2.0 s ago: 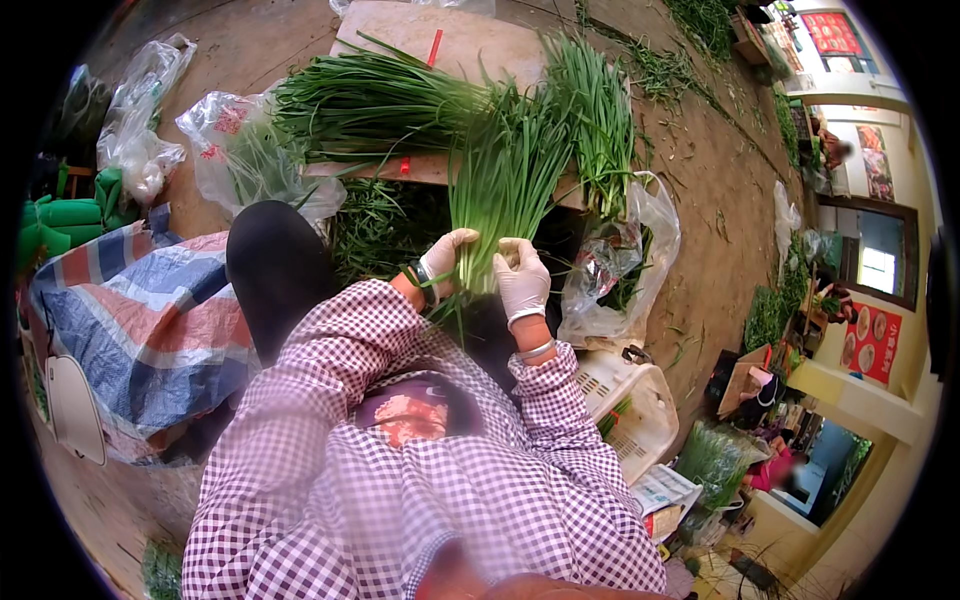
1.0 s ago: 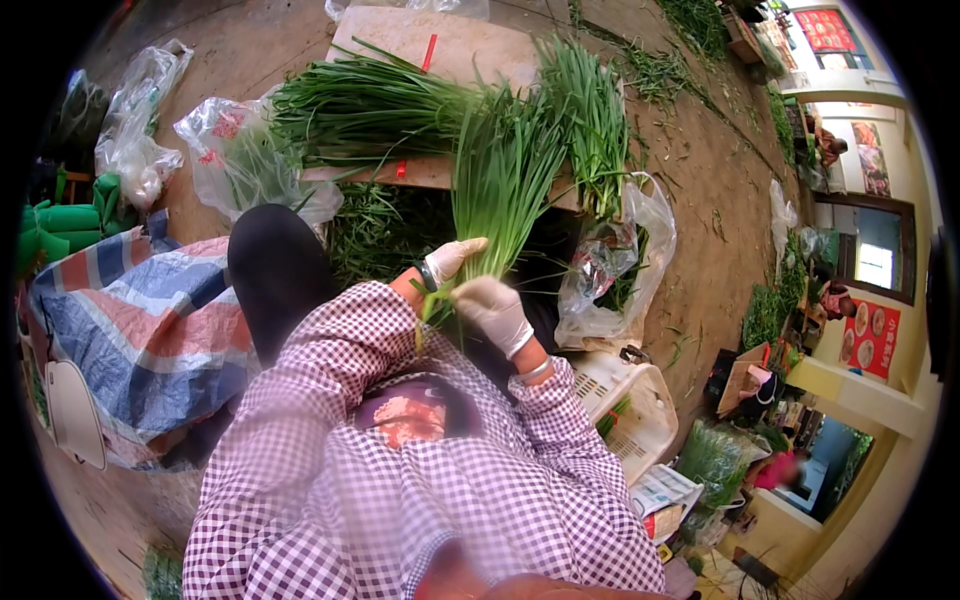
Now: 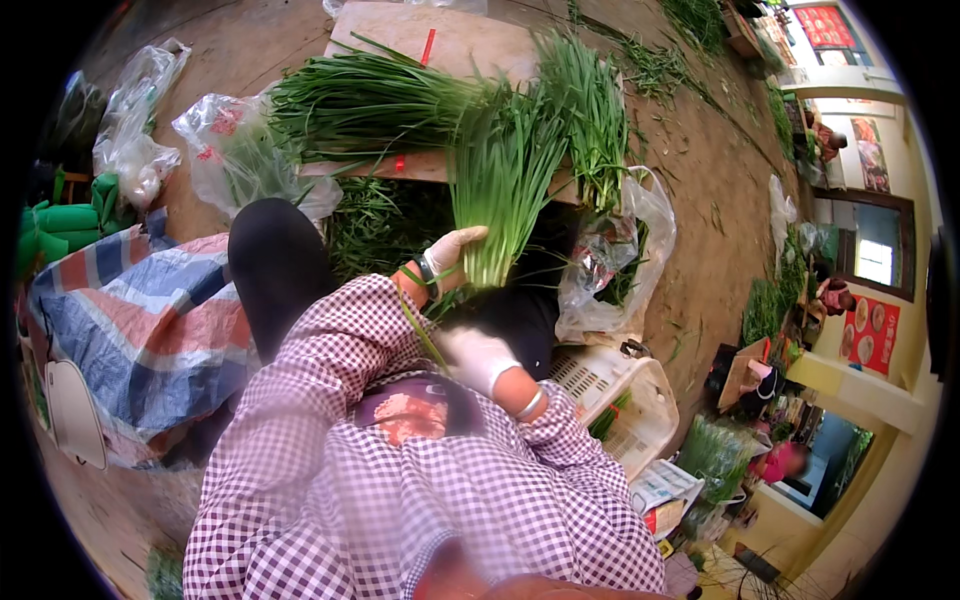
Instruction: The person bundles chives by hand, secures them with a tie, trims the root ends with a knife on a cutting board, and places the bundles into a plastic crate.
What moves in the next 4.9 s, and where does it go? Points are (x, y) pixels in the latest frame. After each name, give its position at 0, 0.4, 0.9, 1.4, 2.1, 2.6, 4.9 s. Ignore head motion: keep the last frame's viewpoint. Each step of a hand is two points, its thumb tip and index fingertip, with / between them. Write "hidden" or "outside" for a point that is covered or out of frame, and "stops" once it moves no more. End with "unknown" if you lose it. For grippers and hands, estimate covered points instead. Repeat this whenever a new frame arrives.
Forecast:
bunch of green chives: (498, 187) (500, 185) (498, 186) (497, 186) (498, 186) (501, 185) (544, 286)
left hand: (483, 226)/(507, 236) (486, 228)/(502, 233) (484, 226)/(509, 238) (481, 226)/(499, 234) (500, 247)/(503, 251) (505, 247)/(505, 247) (457, 298)/(461, 269)
right hand: (442, 361)/(446, 349) (484, 282)/(488, 269) (468, 337)/(476, 336) (506, 266)/(513, 266) (507, 265)/(503, 264) (504, 267)/(506, 271) (604, 311)/(600, 296)

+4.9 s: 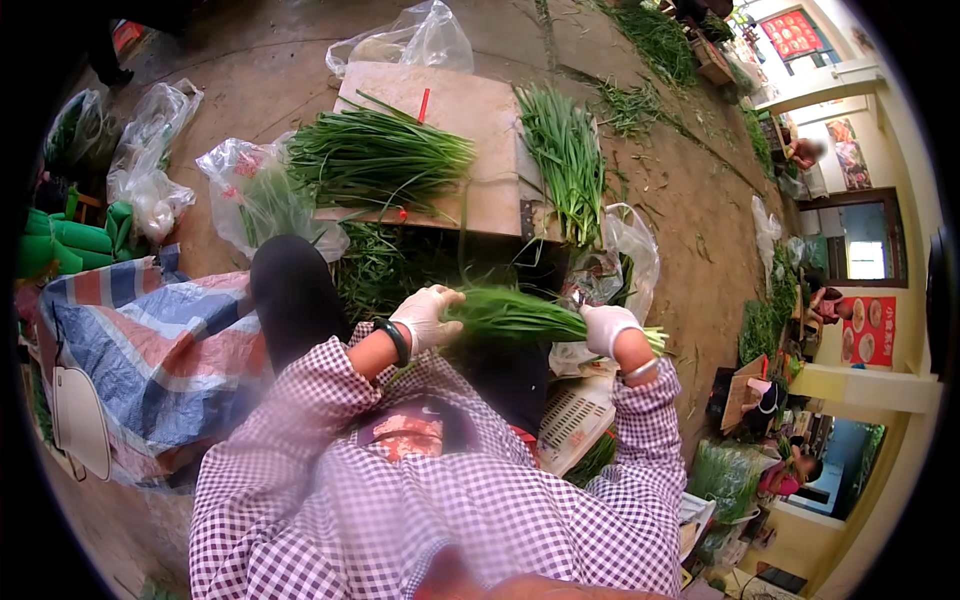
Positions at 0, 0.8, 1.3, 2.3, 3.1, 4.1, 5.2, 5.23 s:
bunch of green chives: (537, 318) (657, 199) (557, 146) (388, 217) (366, 228) (446, 265) (394, 149) (394, 149)
left hand: (459, 328)/(461, 303) (491, 295)/(494, 261) (500, 236)/(486, 198) (401, 214)/(407, 208) (384, 234)/(391, 211) (467, 281)/(473, 242) (422, 189)/(435, 149) (422, 189)/(435, 148)
right hand: (593, 336)/(590, 324) (559, 210)/(570, 195) (500, 199)/(506, 190) (516, 307)/(510, 304) (460, 317)/(468, 290) (519, 256)/(525, 253) (459, 187)/(460, 182) (460, 188)/(461, 181)

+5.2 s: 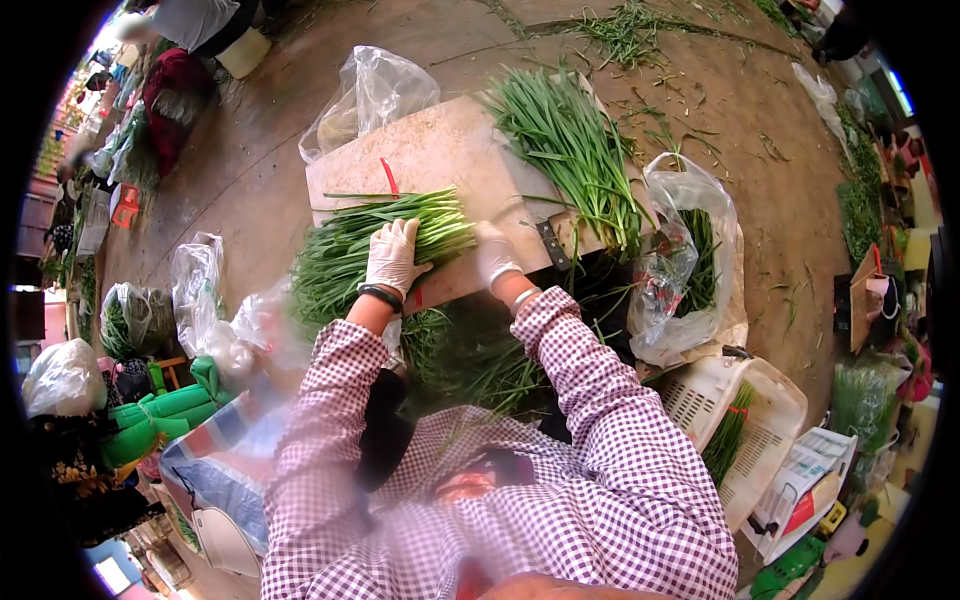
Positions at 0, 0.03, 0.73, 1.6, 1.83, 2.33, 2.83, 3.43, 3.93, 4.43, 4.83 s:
bunch of green chives: (378, 243) (378, 242) (373, 242) (358, 247) (351, 251) (364, 261) (367, 256) stops
left hand: (428, 263)/(416, 220) (428, 263)/(416, 220) (423, 275)/(407, 207) (415, 260)/(400, 186) (420, 257)/(403, 202) (426, 264)/(407, 215) (416, 262)/(402, 219) (420, 269)/(401, 208) stops
right hand: (468, 236)/(468, 228) (469, 236)/(468, 227) (454, 205)/(460, 188) (439, 247)/(412, 186) (435, 248)/(414, 204) (433, 238)/(419, 216) (483, 198)/(472, 178) (457, 194)/(458, 180) (450, 215)/(453, 207) (454, 210)/(452, 204) (467, 196)/(465, 190)

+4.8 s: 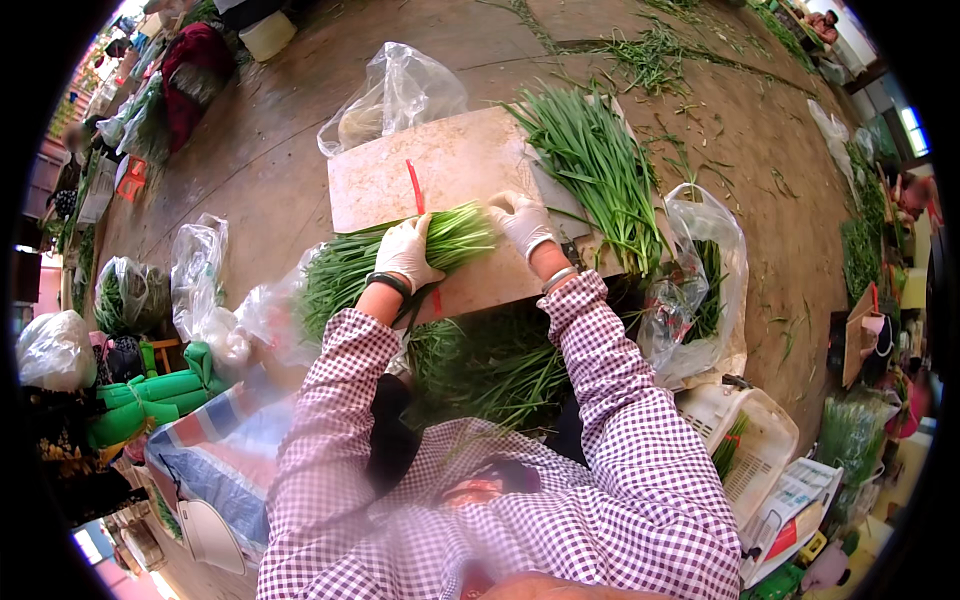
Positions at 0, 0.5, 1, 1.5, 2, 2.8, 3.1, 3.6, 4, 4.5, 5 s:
bunch of green chives: (389, 255) (382, 257) (378, 258) (387, 255) (386, 256) (383, 259) (368, 267) (368, 269) (383, 277) stops
red tie strip: (417, 195) (417, 195) (417, 195) (405, 206) (424, 252) (382, 219) (403, 230) (419, 221) (414, 229) (423, 265) (422, 254)
left hand: (442, 274)/(428, 214) (444, 274)/(429, 211) (440, 272)/(425, 208) (439, 266)/(427, 222) (440, 266)/(427, 223) (433, 249)/(426, 223) (450, 263)/(432, 229) (439, 250)/(436, 238) (451, 270)/(436, 248) (451, 263)/(425, 228) (441, 255)/(434, 256)
right hand: (497, 208)/(495, 202) (454, 219)/(466, 188) (459, 259)/(440, 217) (442, 314)/(433, 286) (486, 297)/(477, 295) (424, 266)/(429, 262) (420, 230)/(422, 222) (406, 197)/(410, 189) (435, 201)/(437, 197) (452, 264)/(447, 260) (447, 256)/(448, 252)

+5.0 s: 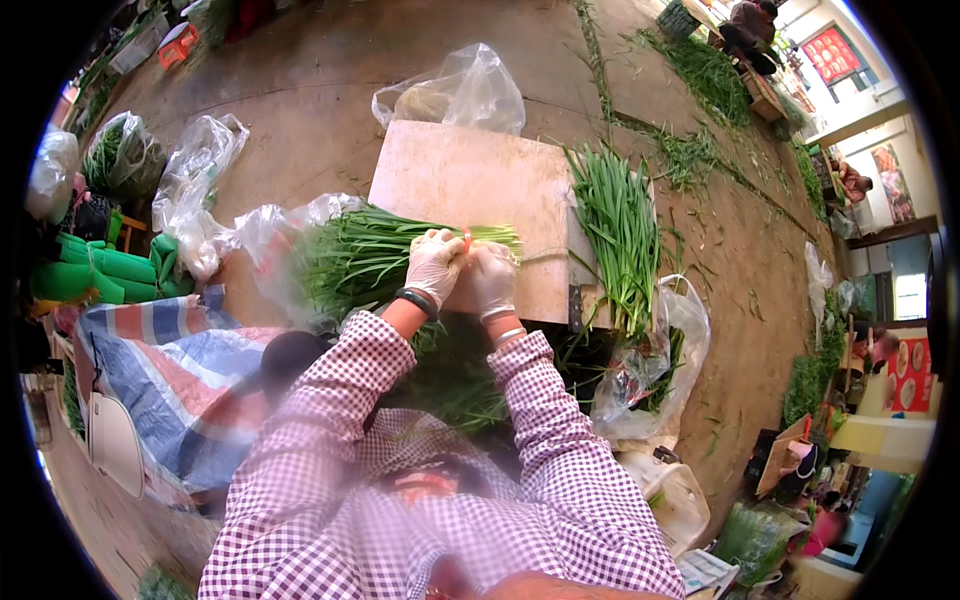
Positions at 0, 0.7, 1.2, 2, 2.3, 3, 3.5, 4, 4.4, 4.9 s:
bunch of green chives: (402, 252) (394, 219) (392, 224) (379, 217) (385, 231) (403, 226) (403, 235) (409, 233) (399, 248) (398, 253)
red tie strip: (466, 243) (460, 240) (454, 239) (455, 254) (456, 260) (455, 259) (454, 258) hidden hidden hidden
cleaver with black handle: (579, 262) (579, 262) (579, 262) (579, 262) (579, 262) (579, 262) (579, 262) (577, 268) (559, 233) (540, 244)
left hand: (468, 252)/(461, 250) (470, 206)/(471, 199) (465, 209)/(466, 204) (483, 229)/(482, 225) (448, 182)/(443, 179) (464, 249)/(462, 249) (457, 222)/(464, 216) (462, 274)/(472, 228) (453, 282)/(455, 215) (463, 269)/(461, 222)
right hand: (468, 256)/(471, 252) (471, 224)/(473, 221) (459, 237)/(462, 236) (441, 244)/(445, 246) (455, 232)/(456, 230) (466, 223)/(466, 220) (461, 286)/(464, 283) (571, 292)/(582, 276) (561, 272)/(571, 260) (535, 299)/(545, 279)

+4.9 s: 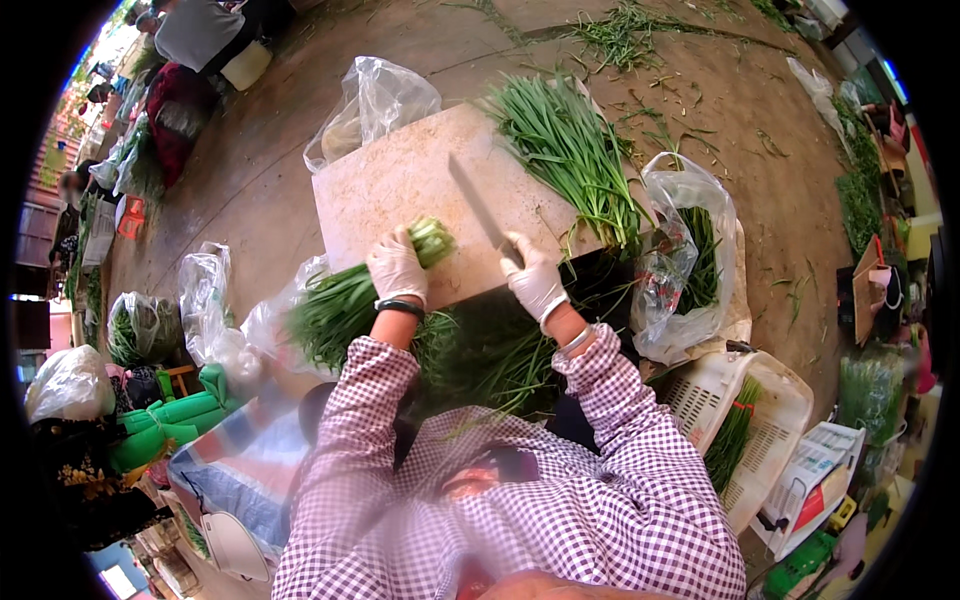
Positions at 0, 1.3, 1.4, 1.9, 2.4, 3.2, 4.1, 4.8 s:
bunch of green chives: (366, 285) (368, 302) (368, 302) (367, 305) (369, 306) (371, 301) (419, 338) (476, 388)
red tie strip: hidden hidden hidden hidden hidden hidden (430, 328) (475, 369)
cleaver with black handle: (480, 207) (450, 261) (456, 261) (457, 275) (459, 271) (484, 259) (482, 236) (490, 265)
left hand: (432, 266)/(404, 228) (440, 284)/(416, 247) (443, 285)/(416, 249) (436, 273)/(415, 250) (434, 274)/(415, 251) (437, 290)/(405, 241) (449, 346)/(437, 307) (474, 372)/(486, 342)
right hand: (504, 260)/(507, 235) (487, 308)/(484, 278) (489, 309)/(486, 280) (492, 323)/(500, 316) (484, 312)/(495, 308) (500, 311)/(510, 301) (518, 275)/(516, 261) (509, 374)/(518, 355)

